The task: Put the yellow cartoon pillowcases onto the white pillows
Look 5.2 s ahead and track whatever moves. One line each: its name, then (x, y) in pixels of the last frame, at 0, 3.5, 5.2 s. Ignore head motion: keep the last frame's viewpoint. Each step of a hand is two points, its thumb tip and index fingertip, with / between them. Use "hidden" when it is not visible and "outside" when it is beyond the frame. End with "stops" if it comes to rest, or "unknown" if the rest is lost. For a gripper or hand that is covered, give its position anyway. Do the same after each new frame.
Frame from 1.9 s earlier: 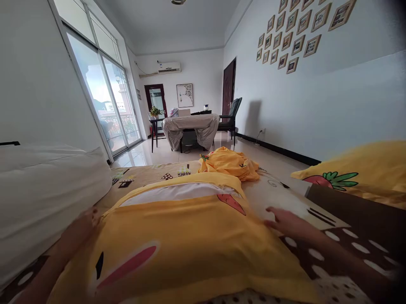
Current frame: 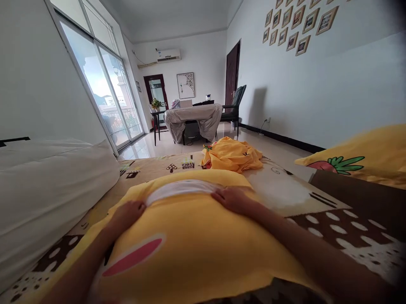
yellow cartoon pillowcase: (187, 236) (186, 200) (193, 200)
white pillow insert: (180, 190) (164, 209) hidden
left hand: (142, 203)/(139, 212) (230, 187)/(235, 179) unknown
right hand: (211, 194)/(220, 201) (234, 174)/(227, 170) (239, 174)/(234, 171)

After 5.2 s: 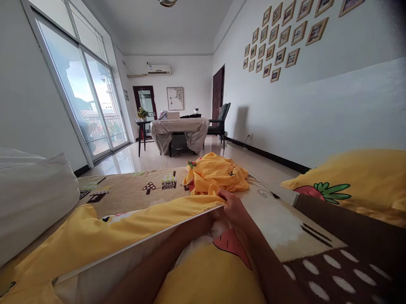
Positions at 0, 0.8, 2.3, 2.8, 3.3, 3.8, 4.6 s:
white pillow insert: hidden (113, 276) (107, 279) stops
right hand: (223, 207)/(217, 203) (221, 207)/(215, 203) (221, 209)/(213, 203) (223, 210)/(213, 203) (227, 214)/(219, 207) (221, 214)/(215, 206) (219, 211)/(207, 203)

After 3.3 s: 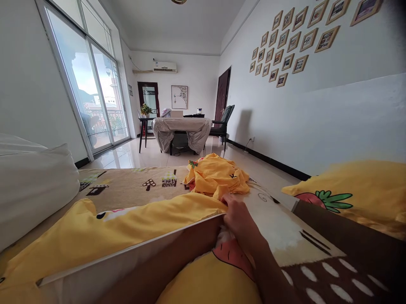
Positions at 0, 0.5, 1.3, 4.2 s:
left hand: (223, 228)/(229, 219) (221, 225)/(227, 214) (217, 224)/(224, 213) unknown
right hand: (229, 215)/(221, 208) (222, 214)/(217, 207) (221, 211)/(209, 203) (215, 209)/(211, 209)

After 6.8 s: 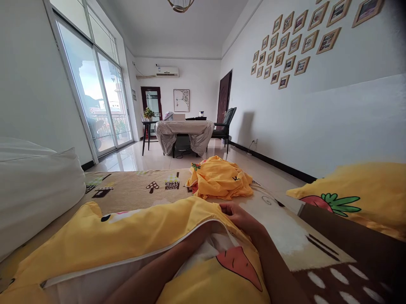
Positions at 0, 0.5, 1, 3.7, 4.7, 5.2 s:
yellow cartoon pillowcase: (162, 241) (163, 239) (162, 239) outside outside outside
white pillow insert: (114, 279) (116, 276) hidden outside outside hidden
left hand: (211, 218)/(216, 218) (220, 221)/(223, 219) unknown
right hand: (216, 221)/(207, 215) (219, 209)/(211, 201) (235, 201)/(234, 202) (323, 156)/(326, 139) (253, 145)/(257, 156) (271, 146)/(276, 160)

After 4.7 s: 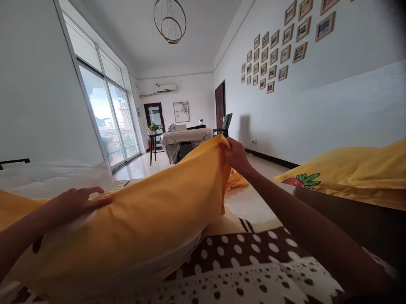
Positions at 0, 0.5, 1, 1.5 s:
yellow cartoon pillowcase: (136, 228) (142, 233) (142, 238) (137, 234)
white pillow insert: (171, 263) (168, 265) (163, 267) (159, 269)
left hand: (110, 194)/(104, 198) (178, 186)/(171, 176) (155, 190)/(152, 197) (135, 199)/(134, 203)
right hand: (223, 143)/(227, 149) (225, 143)/(229, 148) (221, 141)/(224, 145) (215, 146)/(217, 150)

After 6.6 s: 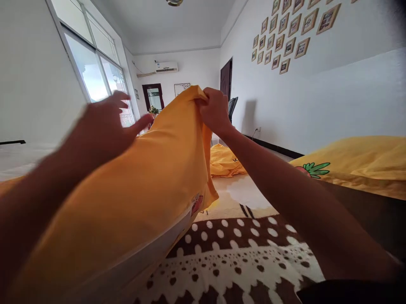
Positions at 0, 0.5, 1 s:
yellow cartoon pillowcase: (124, 207) (142, 196) (138, 184)
white pillow insert: (146, 258) (160, 258) (155, 256)
left hand: (153, 119)/(136, 100) (181, 105)/(168, 120) (169, 67)/(150, 98)
right hand: (200, 101)/(200, 105) (198, 138)/(197, 128) (212, 195)/(208, 194)

